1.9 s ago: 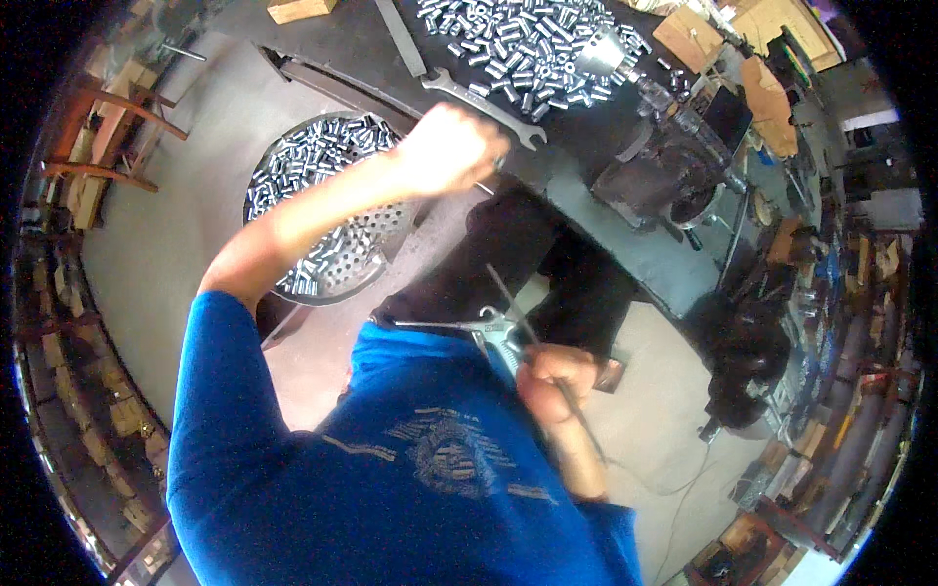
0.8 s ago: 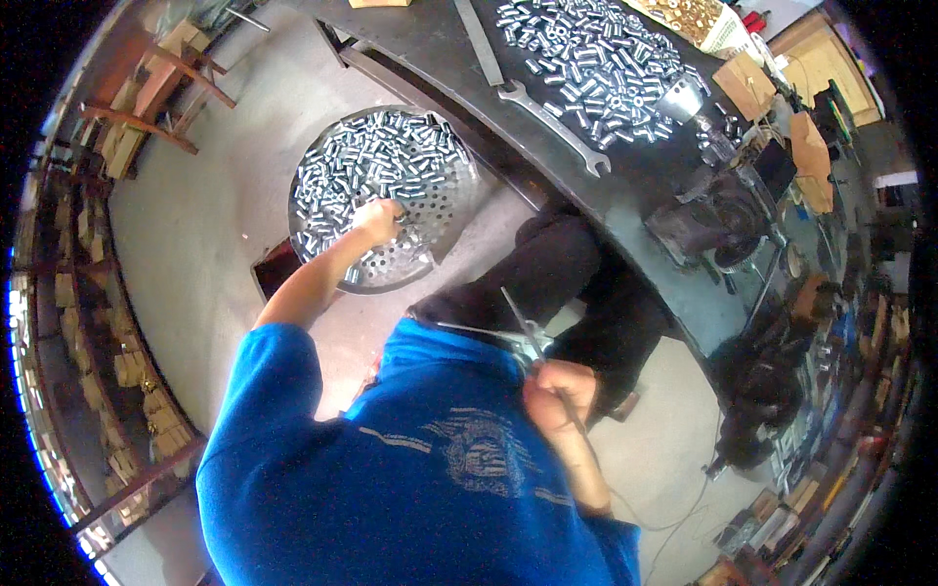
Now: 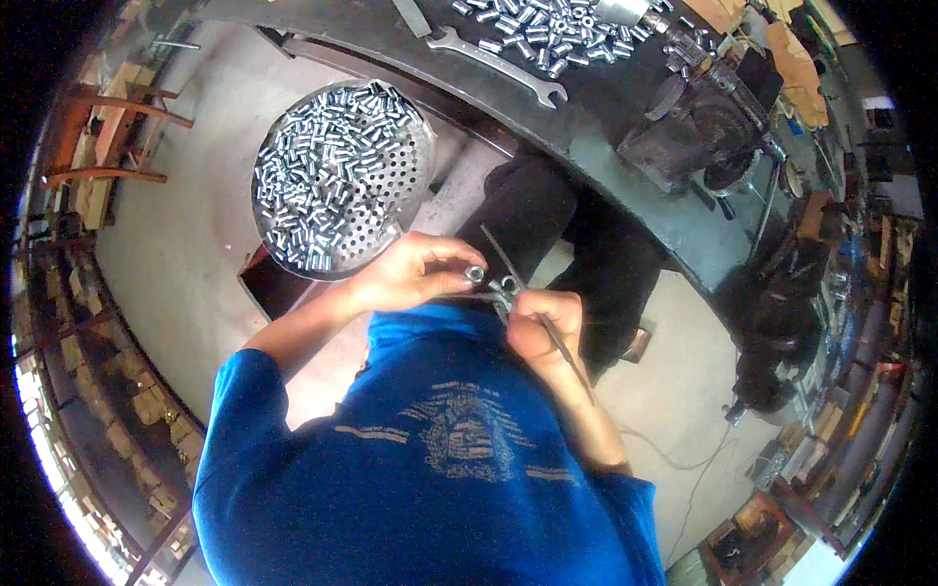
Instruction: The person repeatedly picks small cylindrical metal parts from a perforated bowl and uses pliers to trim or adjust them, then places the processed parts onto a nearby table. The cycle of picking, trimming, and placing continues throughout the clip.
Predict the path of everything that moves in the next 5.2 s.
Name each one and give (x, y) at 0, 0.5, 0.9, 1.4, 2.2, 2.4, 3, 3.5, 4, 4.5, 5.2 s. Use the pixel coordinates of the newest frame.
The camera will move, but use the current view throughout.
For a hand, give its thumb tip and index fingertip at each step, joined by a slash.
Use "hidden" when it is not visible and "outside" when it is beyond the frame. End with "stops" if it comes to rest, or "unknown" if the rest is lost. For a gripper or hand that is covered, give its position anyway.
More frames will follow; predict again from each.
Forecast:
thin round metal file: (539, 314) (533, 324) (533, 310) (530, 342) (564, 329) (551, 334) (541, 333) (543, 332) (540, 326) (532, 318) (532, 350)
small cylindrical metal sleeve: (475, 274) (486, 293) (477, 275) (458, 236) (517, 49) outside hidden hidden hidden hidden hidden
small cylindrical metal sleeve: hidden hidden hidden hidden hidden hidden hidden (383, 218) (472, 277) (493, 293) (457, 240)
left hand: (466, 288)/(482, 268) (477, 300)/(485, 288) (481, 282)/(490, 275) (451, 247)/(463, 227) (502, 52)/(511, 32) outside (365, 218)/(367, 208) (383, 223)/(379, 216) (464, 249)/(475, 284) (489, 294)/(495, 284) (451, 251)/(460, 232)
right hand: (501, 320)/(538, 329) (491, 340)/(536, 334) (499, 317)/(529, 330) (504, 358)/(533, 365) (537, 333)/(555, 350) (523, 343)/(549, 353) (514, 344)/(537, 353) (516, 344)/(534, 349) (512, 340)/(540, 341) (490, 334)/(530, 335) (511, 368)/(541, 377)

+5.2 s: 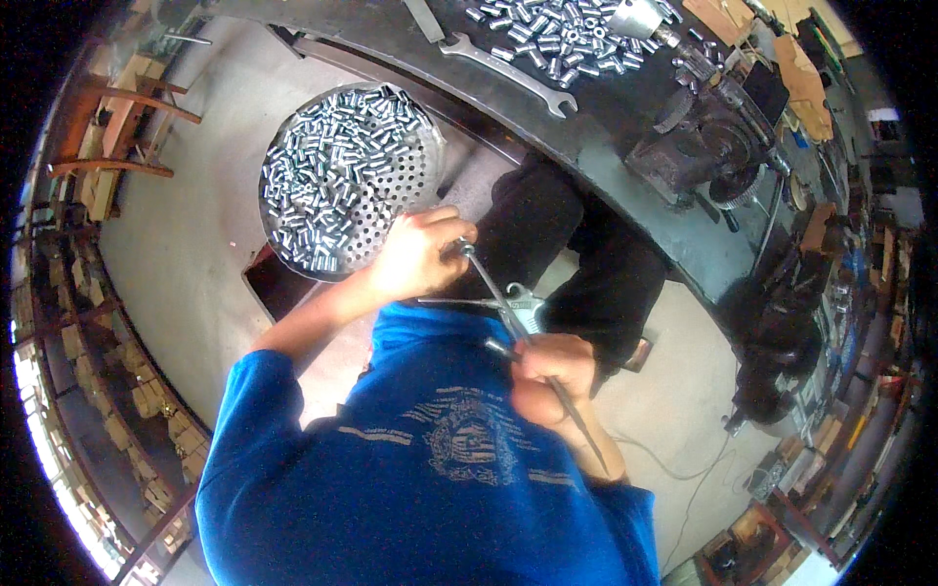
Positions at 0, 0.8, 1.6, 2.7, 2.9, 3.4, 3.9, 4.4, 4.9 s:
thin round metal file: (536, 357) (575, 330) (566, 315) (559, 306) (557, 305) (558, 313) (548, 304) (542, 306) (541, 320)
small cylindrical metal sleeve: (465, 246) (491, 139) hidden hidden hidden hidden hidden hidden hidden
left hand: (459, 257)/(468, 238) (486, 152)/(499, 135) (532, 291)/(525, 298) (513, 296)/(527, 306) (505, 304)/(520, 309) (487, 266)/(508, 271) (501, 271)/(521, 281) (353, 229)/(356, 221) (360, 229)/(353, 220)
right hand: (515, 375)/(544, 384) (546, 329)/(562, 353) (542, 311)/(556, 336) (540, 303)/(551, 328) (538, 306)/(552, 330) (529, 313)/(547, 333) (541, 310)/(553, 332) (534, 315)/(551, 333) (531, 318)/(541, 336)

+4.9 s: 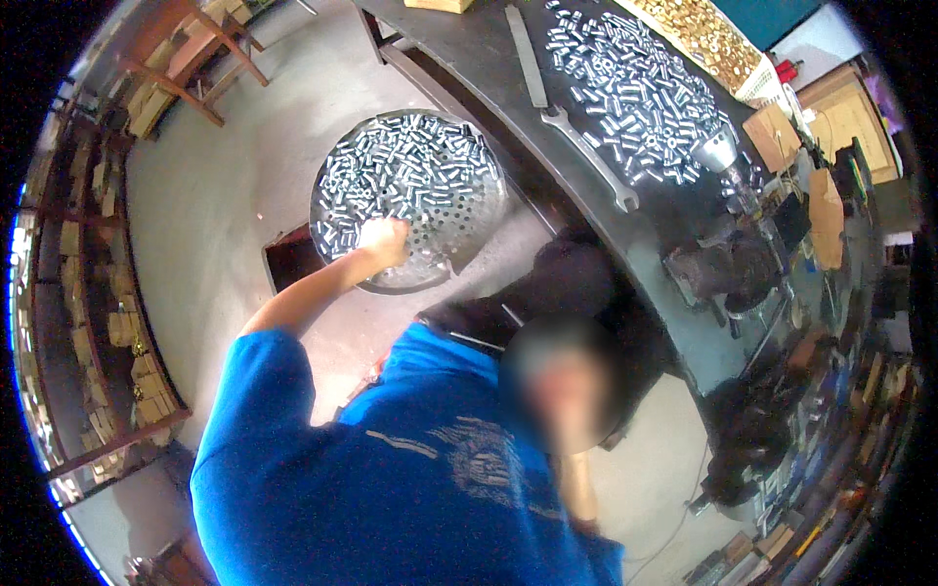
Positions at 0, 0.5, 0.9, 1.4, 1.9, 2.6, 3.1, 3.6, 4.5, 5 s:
thin round metal file: (558, 378) (557, 386) (564, 382) (568, 377) (573, 372) (567, 402) (559, 393) (584, 387) (571, 388) (567, 388)
small cylindrical metal sleeve: hidden (516, 331) (522, 333) (538, 339) (541, 334) (511, 293) (529, 326) (606, 71) hidden hidden
left hand: (404, 248)/(399, 238) (514, 310)/(521, 332) (525, 312)/(524, 334) (530, 345)/(548, 328) (516, 337)/(542, 309) (504, 299)/(519, 285) (522, 332)/(537, 320) (603, 80)/(613, 66) (409, 229)/(404, 224) (452, 262)/(451, 265)
right hand: (550, 375)/(556, 392) (541, 385)/(557, 397) (532, 385)/(555, 394) (541, 372)/(555, 392) (548, 370)/(566, 390) (544, 419)/(573, 428) (527, 370)/(546, 381) (560, 382)/(575, 401) (548, 384)/(562, 401) (542, 385)/(560, 402)

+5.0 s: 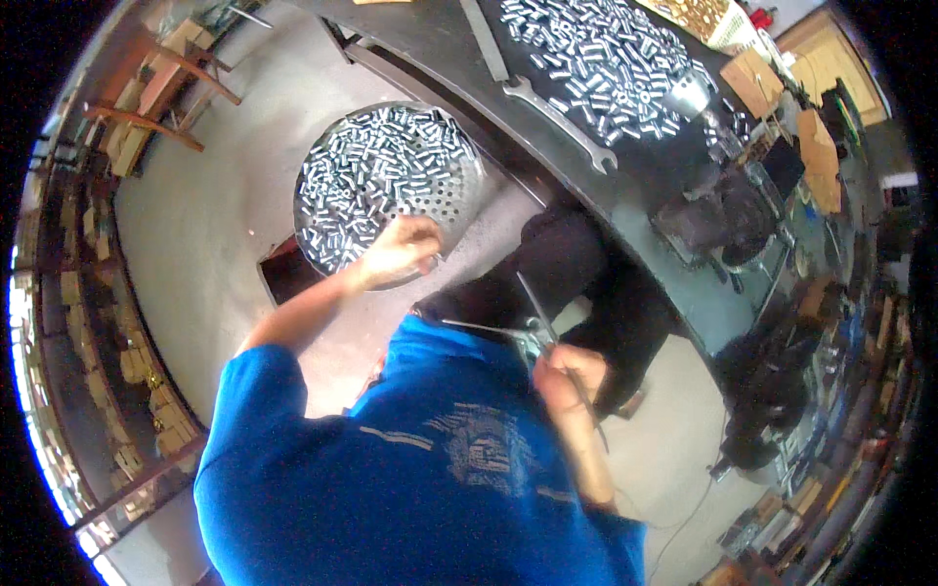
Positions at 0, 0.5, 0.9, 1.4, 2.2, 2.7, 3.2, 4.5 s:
thin round metal file: (566, 363) (566, 359) (553, 355) (551, 352) (561, 378) (584, 370) (566, 367) (557, 366)
small cylindrical metal sleeve: (437, 258) (500, 306) (521, 328) (537, 323) (501, 278) (538, 215) hidden hidden
left hand: (436, 249)/(436, 252) (500, 283)/(505, 311) (521, 318)/(524, 316) (529, 317)/(533, 322) (492, 285)/(506, 269) (526, 219)/(537, 208) (465, 137)/(475, 120) (427, 245)/(431, 236)
right hand: (540, 362)/(560, 378) (538, 369)/(555, 372) (523, 375)/(549, 369) (516, 347)/(539, 362) (537, 385)/(561, 401) (556, 373)/(573, 388) (544, 367)/(556, 387) (531, 371)/(546, 385)

